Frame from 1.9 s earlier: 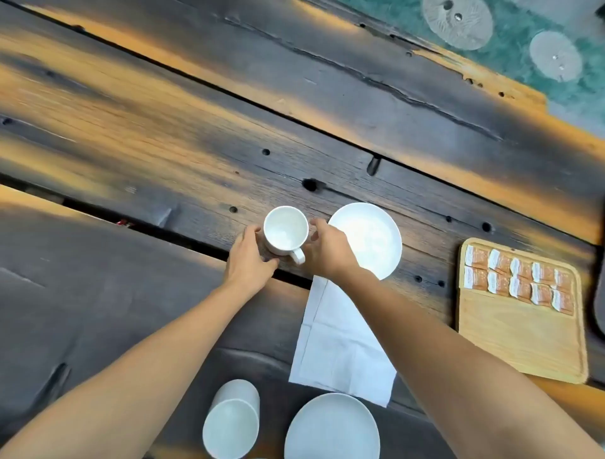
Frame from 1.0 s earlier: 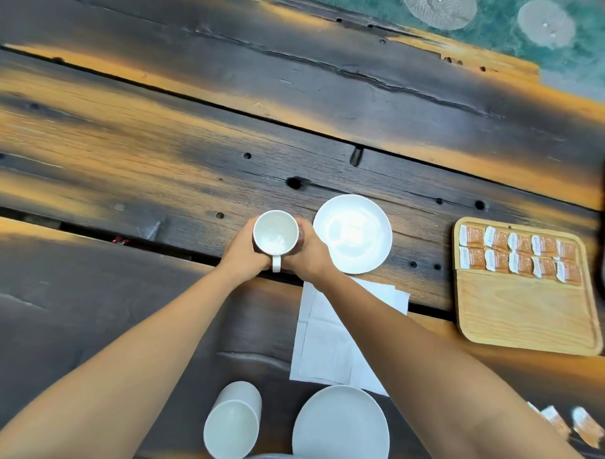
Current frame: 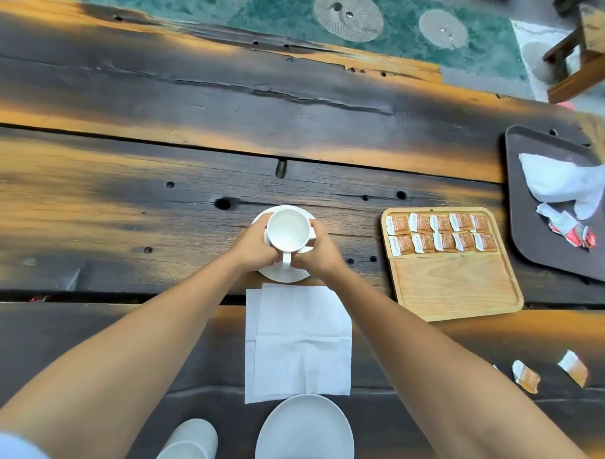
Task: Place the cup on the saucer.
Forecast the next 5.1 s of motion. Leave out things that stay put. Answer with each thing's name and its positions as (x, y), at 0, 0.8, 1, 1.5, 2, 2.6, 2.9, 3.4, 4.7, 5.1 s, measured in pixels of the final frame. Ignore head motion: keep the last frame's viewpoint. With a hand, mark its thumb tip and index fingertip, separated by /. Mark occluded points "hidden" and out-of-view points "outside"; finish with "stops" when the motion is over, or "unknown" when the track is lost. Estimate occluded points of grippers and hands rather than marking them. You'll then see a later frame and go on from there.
white ceramic cup: (189, 443) (189, 443) (189, 443) (189, 443) (189, 443) (189, 443) (189, 443) (189, 443) outside outside
left hand: (277, 258)/(286, 216) (279, 253)/(286, 217) (279, 254)/(283, 216) (268, 256)/(263, 218) (257, 320)/(268, 315) outside outside outside outside outside
right hand: (288, 261)/(301, 224) (290, 260)/(302, 225) (290, 258)/(301, 222) (297, 260)/(314, 225) (316, 314)/(319, 300) outside outside outside/(230, 431) outside outside

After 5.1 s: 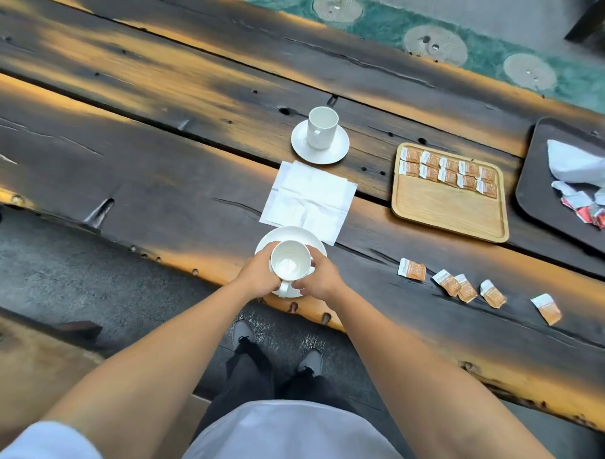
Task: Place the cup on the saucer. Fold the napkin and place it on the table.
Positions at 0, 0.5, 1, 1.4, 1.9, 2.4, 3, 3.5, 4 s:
left hand: (282, 280)/(290, 245) (288, 267)/(293, 238) (284, 269)/(291, 241) (280, 271)/(286, 241) (274, 271)/(280, 237) (269, 240)/(279, 240) (289, 208)/(297, 209) (286, 179)/(289, 181) (293, 163)/(291, 159)
right hand: (296, 285)/(299, 248) (299, 275)/(304, 242) (297, 275)/(303, 244) (296, 275)/(305, 245) (300, 276)/(312, 246) (327, 249)/(317, 243) (338, 222)/(331, 226) (337, 199)/(339, 202) (354, 192)/(357, 190)

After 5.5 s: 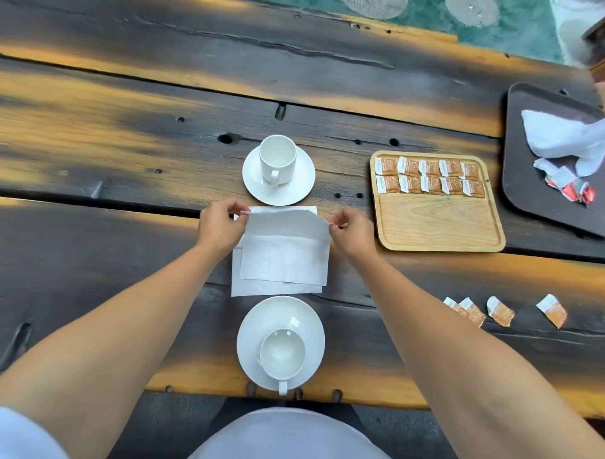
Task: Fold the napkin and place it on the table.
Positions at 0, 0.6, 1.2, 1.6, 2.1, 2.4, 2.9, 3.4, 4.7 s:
white paper napkin: (285, 246) (284, 257) (283, 261) (285, 261) (289, 264) (284, 261) (261, 255) (256, 259) (269, 258)
left hand: (244, 215)/(248, 215) (240, 257)/(246, 258) (228, 272)/(242, 267) (252, 260)/(251, 252) (270, 264)/(269, 242) (265, 265)/(264, 250) (248, 274)/(252, 263) (228, 263)/(236, 252) (261, 261)/(259, 244)
right hand: (337, 227)/(332, 226) (329, 267)/(323, 264) (325, 287)/(317, 278) (324, 265)/(316, 253) (322, 251)/(321, 247) (313, 246)/(307, 245) (278, 238)/(279, 242) (256, 239)/(258, 245) (274, 268)/(274, 243)

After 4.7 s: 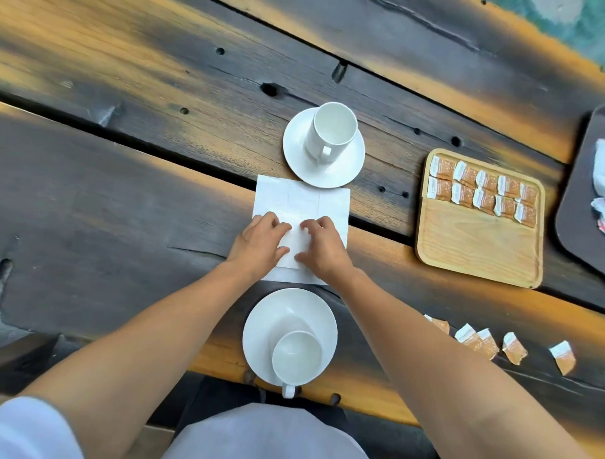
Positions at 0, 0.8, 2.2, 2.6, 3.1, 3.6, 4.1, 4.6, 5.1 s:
white paper napkin: (293, 241) (285, 242) (292, 261) (284, 291) (256, 335) (196, 338) (201, 327) (206, 330) (206, 330)
left hand: (286, 245)/(286, 225) (273, 214)/(268, 210) (288, 261)/(284, 257) (275, 297)/(272, 286) (240, 342)/(240, 327) (176, 344)/(179, 332) (182, 328)/(184, 333) (169, 341)/(154, 347) (223, 297)/(216, 302)
right hand: (298, 256)/(303, 228) (310, 228)/(313, 213) (310, 271)/(312, 261) (303, 318)/(311, 303) (277, 370)/(285, 353) (219, 365)/(225, 360) (227, 348)/(224, 346) (225, 354)/(223, 360) (294, 297)/(289, 294)

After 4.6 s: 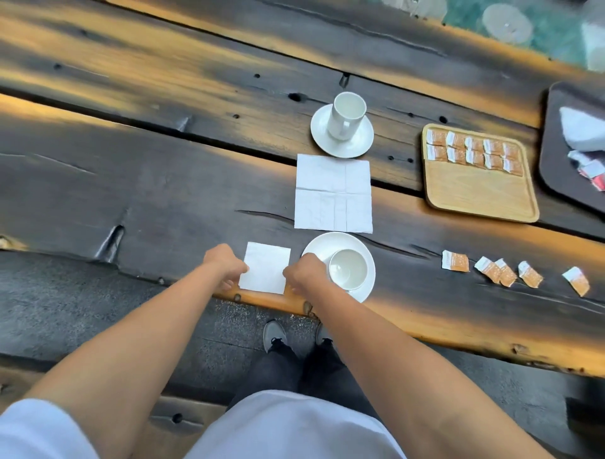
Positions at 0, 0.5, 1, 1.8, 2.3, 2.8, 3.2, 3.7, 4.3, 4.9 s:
white paper napkin: (334, 194) (334, 194) (334, 194) (327, 205) (321, 205) (335, 183) (339, 194) (335, 200) (333, 204) (330, 198)
left hand: (246, 269)/(236, 273) (286, 227)/(280, 233) (306, 181)/(299, 180) (318, 174)/(299, 169) (305, 179)/(286, 164) (305, 160)/(305, 154) (309, 179)/(314, 178) (298, 202)/(313, 195) (316, 208)/(317, 187) (314, 206)/(313, 189)
right hand: (291, 272)/(291, 274) (339, 219)/(334, 223) (378, 186)/(374, 191) (360, 178)/(367, 176) (354, 186)/(360, 179) (374, 175)/(378, 167) (386, 189)/(381, 182) (383, 207)/(373, 202) (367, 196)/(371, 180) (366, 178)/(362, 174)

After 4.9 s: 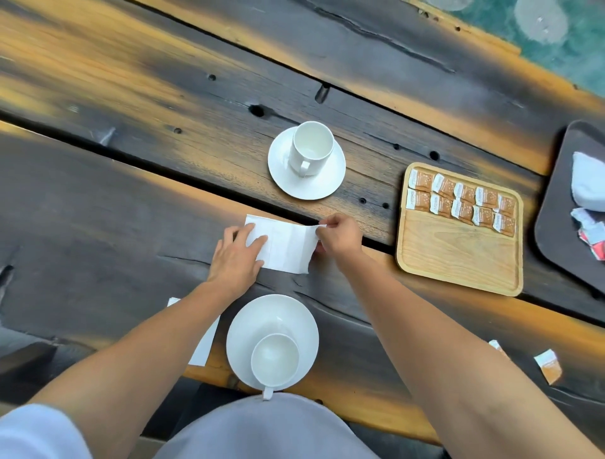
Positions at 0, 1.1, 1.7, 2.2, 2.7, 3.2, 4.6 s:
white paper napkin: (283, 244) (256, 245) (255, 245) (261, 244) (260, 244) (259, 247) (359, 212)
left hand: (259, 257)/(261, 234) (236, 256)/(231, 243) (233, 251)/(232, 239) (253, 258)/(255, 240) (252, 250)/(236, 223) (255, 252)/(235, 228) (350, 213)/(338, 214)
right hand: (324, 233)/(319, 228) (253, 222)/(253, 219) (268, 219)/(268, 217) (273, 250)/(278, 228) (273, 249)/(285, 225) (269, 234)/(276, 227) (380, 213)/(383, 209)

